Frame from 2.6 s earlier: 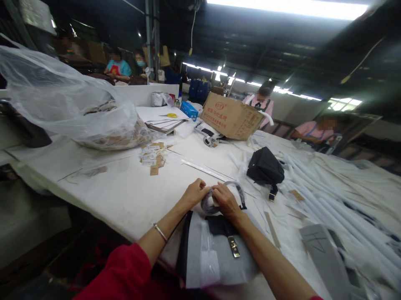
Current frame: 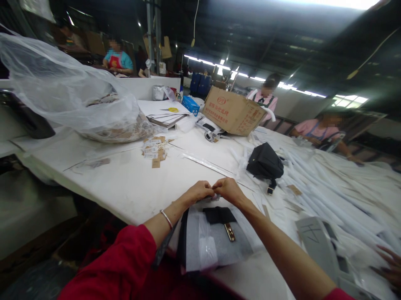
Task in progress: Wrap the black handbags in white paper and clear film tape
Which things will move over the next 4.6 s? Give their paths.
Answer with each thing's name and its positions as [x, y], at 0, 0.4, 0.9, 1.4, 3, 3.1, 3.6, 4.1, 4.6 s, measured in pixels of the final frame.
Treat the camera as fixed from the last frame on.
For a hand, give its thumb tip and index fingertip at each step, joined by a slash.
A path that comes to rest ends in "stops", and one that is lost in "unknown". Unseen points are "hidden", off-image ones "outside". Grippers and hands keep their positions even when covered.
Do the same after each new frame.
black handbag wrapped in white paper: [217, 233] [217, 233] [216, 230] [217, 232] [212, 224] [213, 223] [211, 223] [220, 232] [218, 231]
piece of clear tape: hidden hidden hidden hidden hidden hidden outside [303, 240] [211, 188]
left hand: [213, 196]/[211, 193] [211, 188]/[210, 189] [212, 188]/[209, 182] [214, 193]/[212, 188] [212, 187]/[212, 184] [211, 186]/[212, 184] [208, 184]/[212, 184] [213, 188]/[212, 184] [213, 190]/[210, 184]
right hand: [216, 191]/[211, 191] [216, 191]/[211, 196] [216, 182]/[215, 177] [216, 186]/[211, 189] outside [383, 290]/[375, 293] outside [306, 244]/[296, 243] [213, 188]/[214, 196]

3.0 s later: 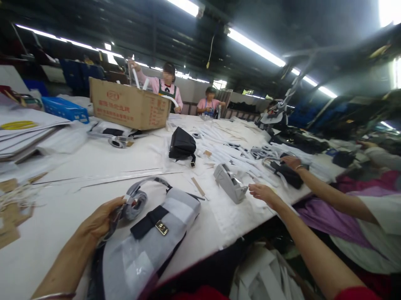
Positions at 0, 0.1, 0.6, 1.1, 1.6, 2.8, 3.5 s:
black handbag wrapped in white paper: [149, 238] [149, 236] [148, 238] [158, 238] [155, 240] [157, 238] [157, 235]
piece of clear tape: hidden hidden [247, 193] [210, 190] [127, 206] hidden hidden
left hand: [131, 203]/[130, 200] [130, 203]/[130, 200] [126, 203]/[130, 200] [130, 204]/[130, 200] [131, 206]/[127, 202] [125, 202]/[127, 203] [102, 205]/[101, 204]
right hand: [250, 185]/[250, 189] [246, 184]/[246, 188] [249, 190]/[249, 194] [211, 193]/[209, 195] [125, 206]/[134, 212] [130, 210]/[141, 189] [146, 187]/[143, 171]

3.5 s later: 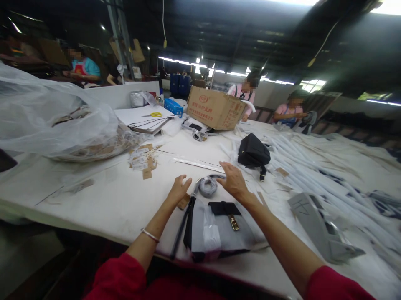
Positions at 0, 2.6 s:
black handbag wrapped in white paper: [222, 225] [196, 128]
left hand: [192, 178]/[188, 177] [179, 128]/[172, 122]
right hand: [220, 178]/[220, 165] [217, 132]/[220, 132]

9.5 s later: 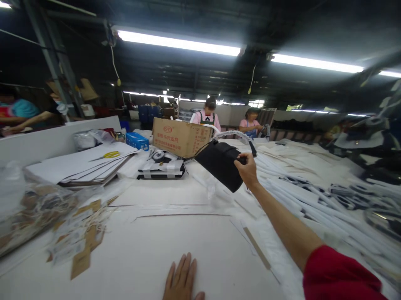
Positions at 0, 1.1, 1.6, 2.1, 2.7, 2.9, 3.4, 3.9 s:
black handbag with wrapped handle: [222, 163] [209, 287] [212, 278] [214, 267] stops
white paper sleeve: hidden hidden hidden hidden hidden hidden [363, 266] outside
grey tape dispenser: [385, 223] [385, 223] [385, 223] [322, 256] [315, 253] stops
left hand: [195, 287]/[197, 261] [174, 284]/[173, 279] outside [211, 297]/[208, 295] [208, 299]/[203, 294] outside/[201, 295] stops
right hand: [237, 160]/[241, 155] [249, 272]/[250, 244] [254, 254]/[248, 236] [337, 286]/[346, 270] outside outside [369, 283]/[375, 285] outside/[399, 280]

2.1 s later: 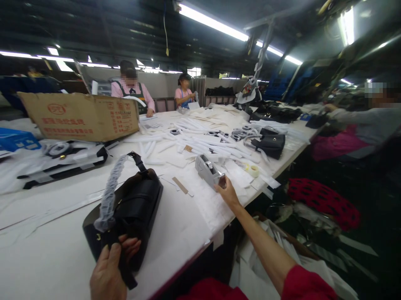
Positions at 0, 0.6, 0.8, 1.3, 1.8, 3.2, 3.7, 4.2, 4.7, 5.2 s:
black handbag with wrapped handle: [125, 218] [127, 219] [127, 219] [128, 218] [128, 220] [125, 226] [125, 226] [125, 226] [125, 226] [117, 231]
white paper sleeve: hidden hidden hidden [233, 168] [240, 177] [183, 186] [173, 195] outside outside outside
left hand: [121, 238]/[124, 239] [120, 241]/[123, 241] [120, 242]/[122, 242] [119, 243]/[121, 243] [120, 243]/[122, 241] [107, 289]/[105, 277] [171, 199]/[169, 194] [82, 296]/[88, 295] outside outside
right hand: [215, 184]/[222, 174] [252, 171]/[251, 169] [252, 171]/[251, 172] [234, 175]/[236, 174] [239, 164]/[239, 166] [188, 193]/[185, 188] [175, 199]/[177, 201] [153, 246]/[157, 245] outside outside

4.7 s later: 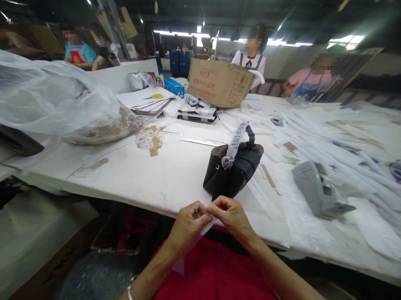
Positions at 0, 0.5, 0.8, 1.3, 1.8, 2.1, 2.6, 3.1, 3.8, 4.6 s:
white paper sleeve: [199, 233] [186, 225] [185, 216] [193, 216] [204, 222] [208, 210] [217, 182] [210, 187] [217, 180] [219, 175]
left hand: [211, 215]/[207, 218] [195, 205]/[192, 213] [187, 210]/[186, 216] [196, 211]/[195, 215] [213, 207]/[207, 208] [213, 186]/[213, 194] [216, 168]/[213, 171] [217, 170]/[213, 176] [217, 203]/[228, 191] [225, 174]/[217, 181]
right hand: [208, 205]/[213, 211] [208, 200]/[215, 209] [210, 196]/[211, 197] [210, 200]/[210, 199] [223, 194]/[216, 190] [232, 196]/[224, 194] [224, 178]/[218, 176] [219, 171]/[217, 176] [220, 168]/[222, 179] [246, 174]/[238, 175]

